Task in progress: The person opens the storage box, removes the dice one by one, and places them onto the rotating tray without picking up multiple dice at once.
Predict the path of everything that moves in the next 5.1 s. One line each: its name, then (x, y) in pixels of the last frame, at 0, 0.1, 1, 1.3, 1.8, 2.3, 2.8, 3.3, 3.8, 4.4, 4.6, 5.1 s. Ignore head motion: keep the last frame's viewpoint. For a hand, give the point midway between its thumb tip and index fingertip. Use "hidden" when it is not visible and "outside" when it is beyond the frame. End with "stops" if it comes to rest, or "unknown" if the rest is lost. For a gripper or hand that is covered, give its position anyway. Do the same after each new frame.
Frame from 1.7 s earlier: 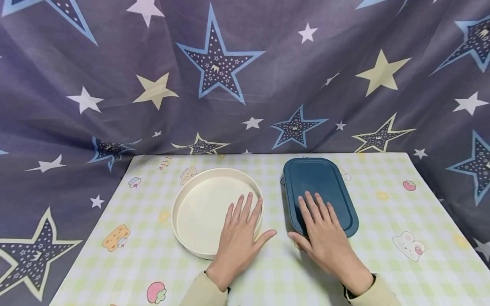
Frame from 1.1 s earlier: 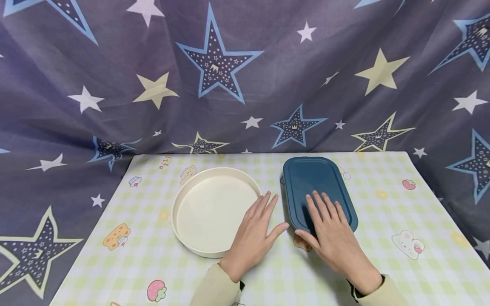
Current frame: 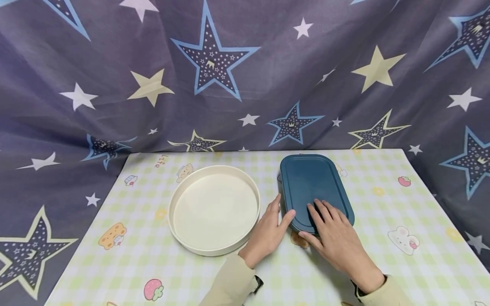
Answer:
dark teal box lid: (316, 193) (317, 193) (316, 193) (315, 193) (316, 192) (319, 187) (323, 179) (326, 177) (335, 174) (347, 175) (349, 177) (358, 177)
right hand: (297, 218) (297, 218) (295, 219) (295, 219) (298, 215) (304, 210) (315, 203) (322, 201) (338, 196) (358, 193) (362, 193) (379, 191)

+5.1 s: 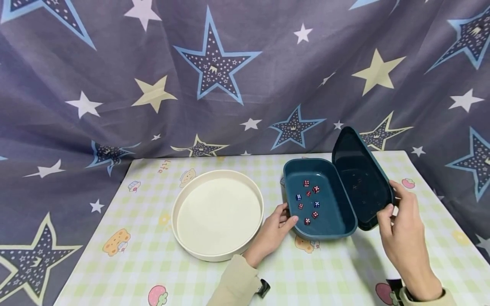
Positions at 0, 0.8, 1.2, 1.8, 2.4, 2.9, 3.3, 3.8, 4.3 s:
dark teal box lid: (362, 178) (370, 191) (368, 189) (372, 194) (373, 199) (369, 204) stops
right hand: (383, 193) (398, 192) (390, 196) (398, 201) (402, 207) (396, 206) (387, 199) (368, 186) (344, 175)

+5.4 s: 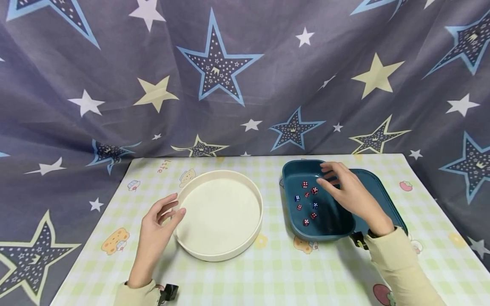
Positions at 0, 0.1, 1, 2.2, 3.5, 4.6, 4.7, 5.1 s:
blue die: (297, 198) (297, 198) (297, 198) (296, 198) (294, 196) (285, 181) (282, 181) (271, 181)
left hand: (176, 200) (172, 202) (167, 211) (169, 216) stops
right hand: (311, 172) (309, 173) (293, 174) (289, 193) (289, 192) (277, 179) (275, 178) (263, 178)

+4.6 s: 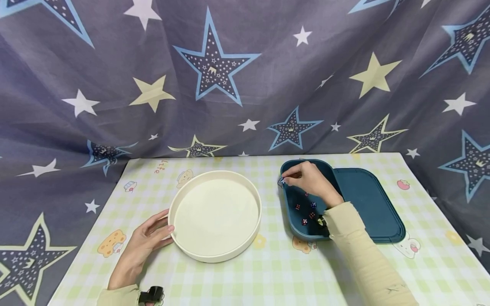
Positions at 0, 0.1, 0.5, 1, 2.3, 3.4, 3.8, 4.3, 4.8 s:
blue die: (283, 181) (281, 180) (269, 181) (256, 183) (229, 201) (226, 205) stops
right hand: (276, 178) (274, 178) (262, 178) (249, 179) (223, 198) (221, 199) (223, 192) (232, 179) (245, 174)

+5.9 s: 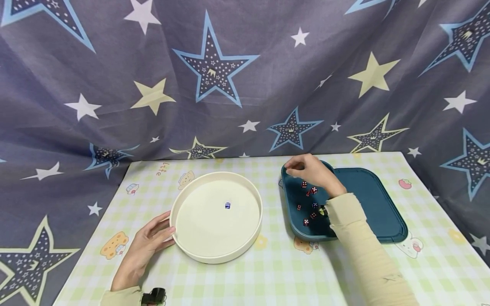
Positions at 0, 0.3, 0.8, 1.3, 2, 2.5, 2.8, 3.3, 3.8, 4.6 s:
red die: (304, 184) (304, 184) (304, 184) (304, 184) (302, 185) (297, 189) (297, 187) (294, 178) (282, 175) (257, 182)
right hand: (280, 169) (286, 170) (292, 173) (295, 175) (292, 180) (290, 186) (289, 184) (285, 175) (273, 171) (248, 179)

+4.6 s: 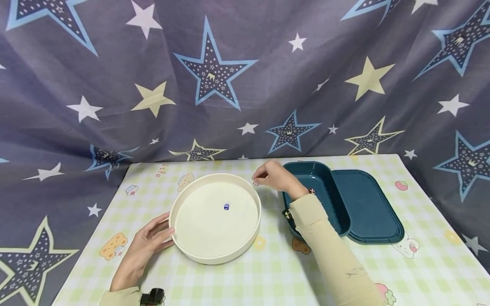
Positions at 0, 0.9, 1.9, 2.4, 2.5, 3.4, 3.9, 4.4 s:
red die: (256, 184) (239, 202) (237, 209) stops
right hand: (246, 180) (231, 199) (234, 196) (243, 189) (246, 187) (269, 181) (280, 182) (290, 186)

